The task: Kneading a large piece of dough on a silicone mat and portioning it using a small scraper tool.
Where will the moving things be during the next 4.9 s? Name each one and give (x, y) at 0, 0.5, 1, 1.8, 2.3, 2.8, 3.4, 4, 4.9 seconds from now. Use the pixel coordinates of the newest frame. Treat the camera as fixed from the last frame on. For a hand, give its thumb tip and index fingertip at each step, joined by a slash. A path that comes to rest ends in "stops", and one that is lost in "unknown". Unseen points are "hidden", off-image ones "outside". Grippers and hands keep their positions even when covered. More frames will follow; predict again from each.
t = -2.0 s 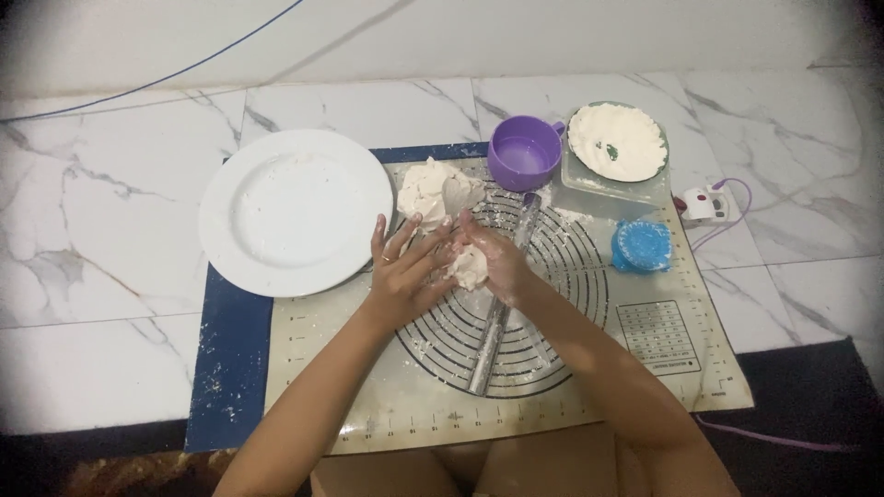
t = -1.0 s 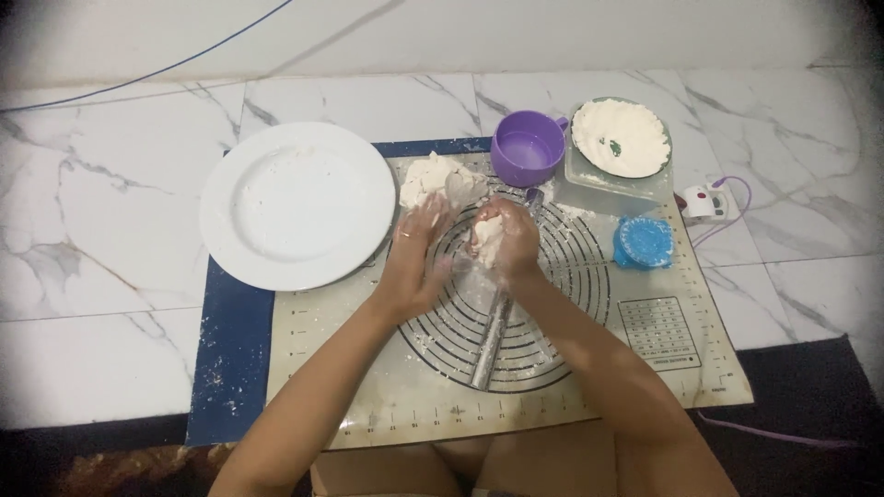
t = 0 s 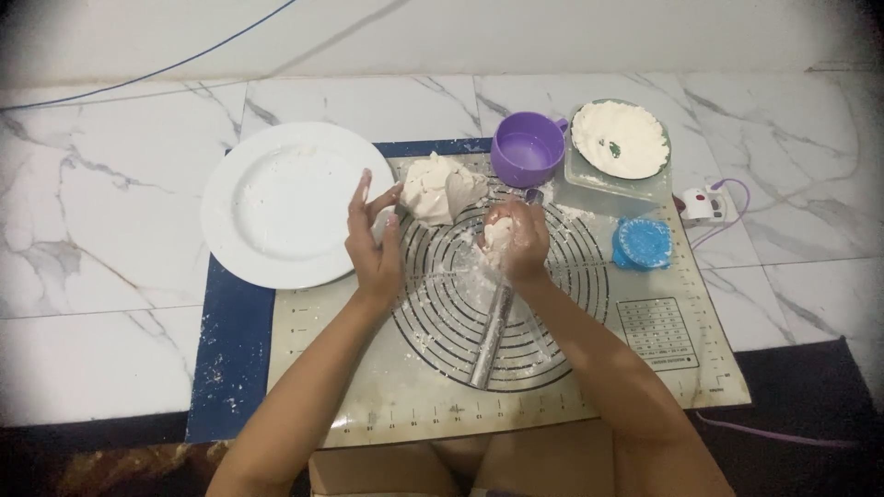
small piece of white dough: (499, 239) (467, 223) (437, 253) (416, 241) (416, 245) (419, 247) (410, 256) (403, 261) (455, 226)
left hand: (390, 217)/(367, 170) (435, 234)/(431, 199) (453, 254)/(441, 241) (432, 229)/(431, 231) (438, 229)/(426, 244) (437, 228)/(426, 253) (386, 201)/(431, 206) (370, 213)/(440, 193) (361, 205)/(426, 183)
right hand: (514, 198)/(492, 227) (488, 196)/(456, 208) (467, 226)/(463, 214) (575, 148)/(618, 131) (585, 156)/(592, 144) (581, 155)/(589, 144) (502, 196)/(495, 183) (414, 305)/(405, 238) (463, 213)/(446, 181)

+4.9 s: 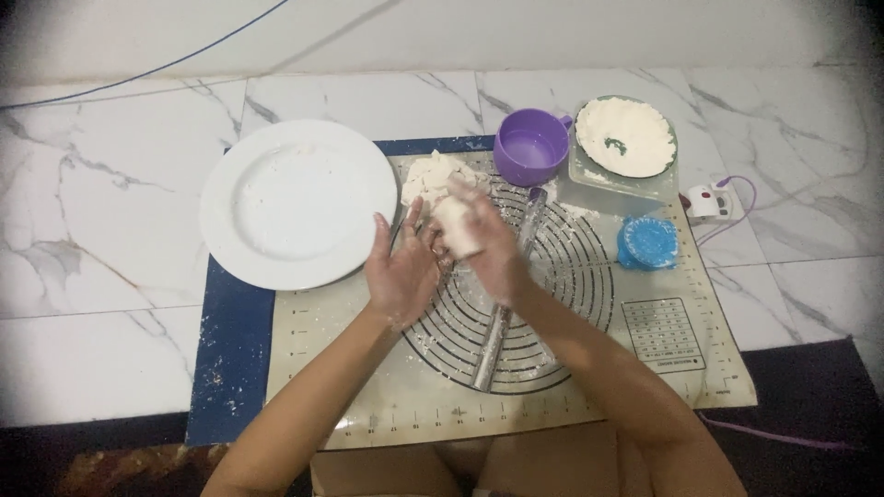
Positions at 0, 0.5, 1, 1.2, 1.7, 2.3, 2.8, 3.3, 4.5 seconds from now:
small piece of white dough: (457, 228) (518, 215) (521, 223) (521, 222) (517, 223) (481, 242) (469, 243) (466, 224) (537, 212)
left hand: (362, 206)/(428, 184) (419, 221)/(443, 195) (463, 249)/(458, 205) (459, 244)/(450, 206) (472, 252)/(460, 216) (479, 252)/(456, 206) (474, 253)/(449, 201) (446, 219)/(421, 187) (442, 219)/(422, 195)
right hand: (466, 215)/(448, 181) (544, 165)/(518, 191) (531, 168)/(527, 209) (529, 168)/(528, 206) (525, 170)/(527, 210) (476, 197)/(471, 238) (461, 199)/(453, 235) (480, 199)/(462, 192) (575, 156)/(529, 198)

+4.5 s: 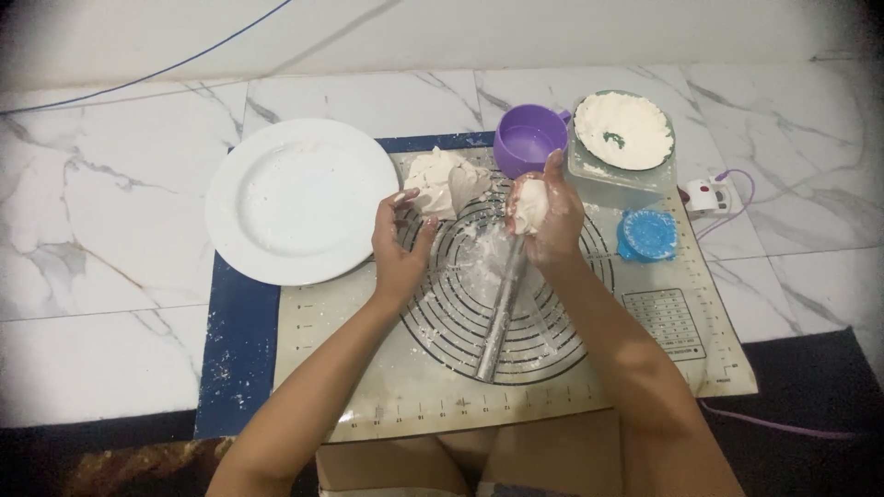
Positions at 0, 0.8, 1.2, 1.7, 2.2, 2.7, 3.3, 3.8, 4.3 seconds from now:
small piece of white dough: (530, 206) (523, 207) (496, 225) (456, 254) (454, 250) (449, 244) stops
left hand: (437, 215)/(417, 191) (422, 210)/(411, 186) (446, 230)/(442, 200) (449, 272)/(441, 234) (443, 275)/(440, 232) (442, 259)/(438, 232) (447, 256)/(437, 238) (444, 250)/(436, 241) (441, 247)/(438, 241)
right hand: (566, 150)/(522, 192) (537, 169)/(517, 202) (494, 184)/(480, 214) (458, 274)/(454, 234) (463, 270)/(459, 233) (460, 252)/(454, 234) (465, 248)/(453, 234) stops

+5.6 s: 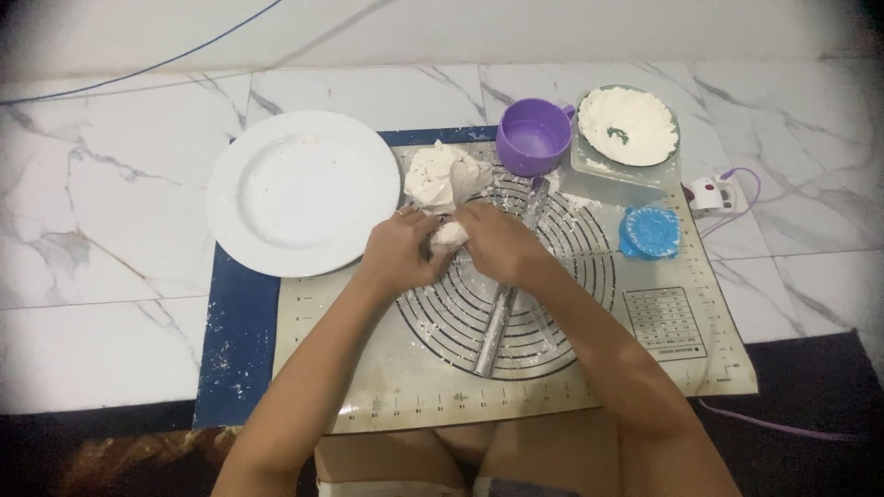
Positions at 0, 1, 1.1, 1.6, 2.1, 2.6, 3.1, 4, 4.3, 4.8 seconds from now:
left hand: (448, 249)/(436, 237) (448, 268)/(447, 234) (448, 264)/(446, 232) (445, 258)/(445, 232) (446, 258)/(443, 237) (444, 252)/(442, 237) (440, 251)/(443, 232) stops
right hand: (472, 239)/(458, 224) (459, 267)/(458, 235) (457, 263)/(459, 234) (466, 256)/(456, 232) (466, 254)/(453, 235) (469, 249)/(448, 230) (465, 247)/(446, 230) (481, 254)/(454, 222) (489, 255)/(461, 220) (486, 265)/(459, 224)

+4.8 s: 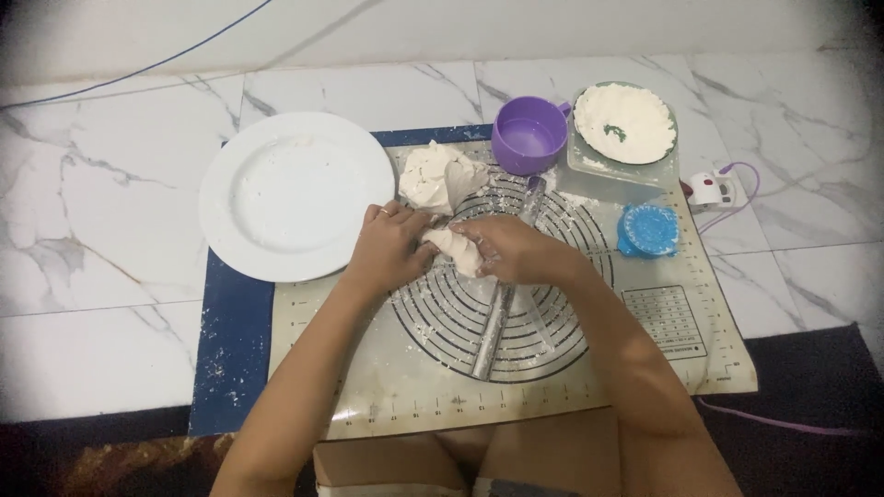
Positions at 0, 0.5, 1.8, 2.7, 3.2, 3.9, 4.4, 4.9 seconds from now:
small piece of white dough: (454, 250) (449, 247) (438, 235) (438, 230) (443, 232) (447, 249) (441, 242) (438, 236)
left hand: (432, 248)/(435, 223) (436, 252)/(432, 233) (431, 244)/(428, 234) (432, 240)/(427, 234) (433, 240)/(425, 231) (433, 271)/(420, 224) (432, 256)/(426, 229) (432, 247)/(425, 226)
right hand: (482, 268)/(454, 226) (466, 266)/(444, 220) (452, 245)/(436, 218) (454, 234)/(439, 216) (454, 238)/(442, 219) (445, 272)/(441, 235) (441, 267)/(449, 227) (438, 252)/(441, 222)

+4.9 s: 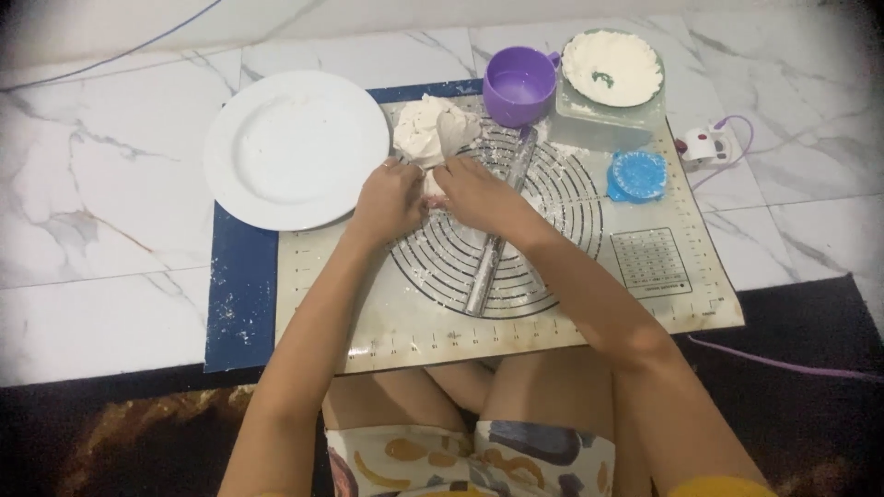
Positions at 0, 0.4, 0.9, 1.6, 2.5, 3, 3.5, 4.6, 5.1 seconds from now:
small piece of white dough: (432, 186) (431, 183) (437, 190) (440, 196) (434, 218) (445, 184) (465, 180) (482, 179) (445, 185)
left hand: (427, 197)/(420, 178) (426, 194)/(419, 185) (430, 194)/(422, 185) (416, 161)/(417, 156) (407, 159)/(404, 158) (366, 150)/(372, 145) (368, 148)/(376, 146) (380, 147)/(390, 153) (404, 150)/(404, 147)
right hand: (433, 199)/(435, 173) (434, 196)/(439, 181) (440, 204)/(449, 179) (443, 220)/(436, 167) (420, 245)/(421, 192) (423, 196)/(430, 168) (472, 140)/(455, 147) (487, 133)/(484, 169) (441, 157)/(432, 174)

